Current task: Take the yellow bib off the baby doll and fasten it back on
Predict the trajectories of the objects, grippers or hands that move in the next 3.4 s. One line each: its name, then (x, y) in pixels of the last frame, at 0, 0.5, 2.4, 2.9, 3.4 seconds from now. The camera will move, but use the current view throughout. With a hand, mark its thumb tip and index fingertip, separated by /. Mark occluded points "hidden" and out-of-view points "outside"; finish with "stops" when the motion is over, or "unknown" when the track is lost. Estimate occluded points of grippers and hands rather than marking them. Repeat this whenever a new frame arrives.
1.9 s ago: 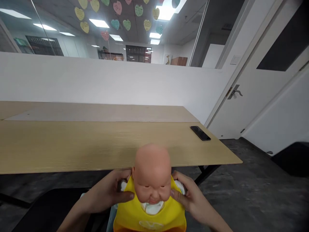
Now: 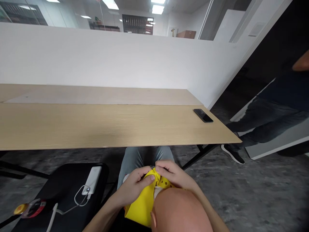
baby doll in white pajamas: (175, 210) (177, 212) (166, 199) (162, 178) (165, 138)
yellow bib with orange pocket: (144, 201) (143, 201) (136, 211) (141, 186) (140, 146)
left hand: (157, 176)/(155, 183) (156, 178)/(158, 181) (138, 202)/(150, 176) (145, 180)/(151, 175) (146, 135)/(151, 133)
right hand: (155, 168)/(164, 175) (160, 164)/(163, 172) (172, 192)/(164, 182) unknown

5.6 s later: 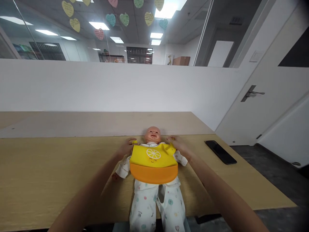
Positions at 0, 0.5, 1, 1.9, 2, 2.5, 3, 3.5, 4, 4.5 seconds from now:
left hand: (141, 144)/(137, 140) (136, 145)/(134, 157) (144, 141)/(143, 143) (139, 144)/(139, 141) unknown
right hand: (167, 137)/(167, 140) (172, 147)/(174, 145) (168, 139)/(169, 140) (166, 138)/(170, 136) (169, 138)/(170, 135) (166, 134)/(171, 121) unknown

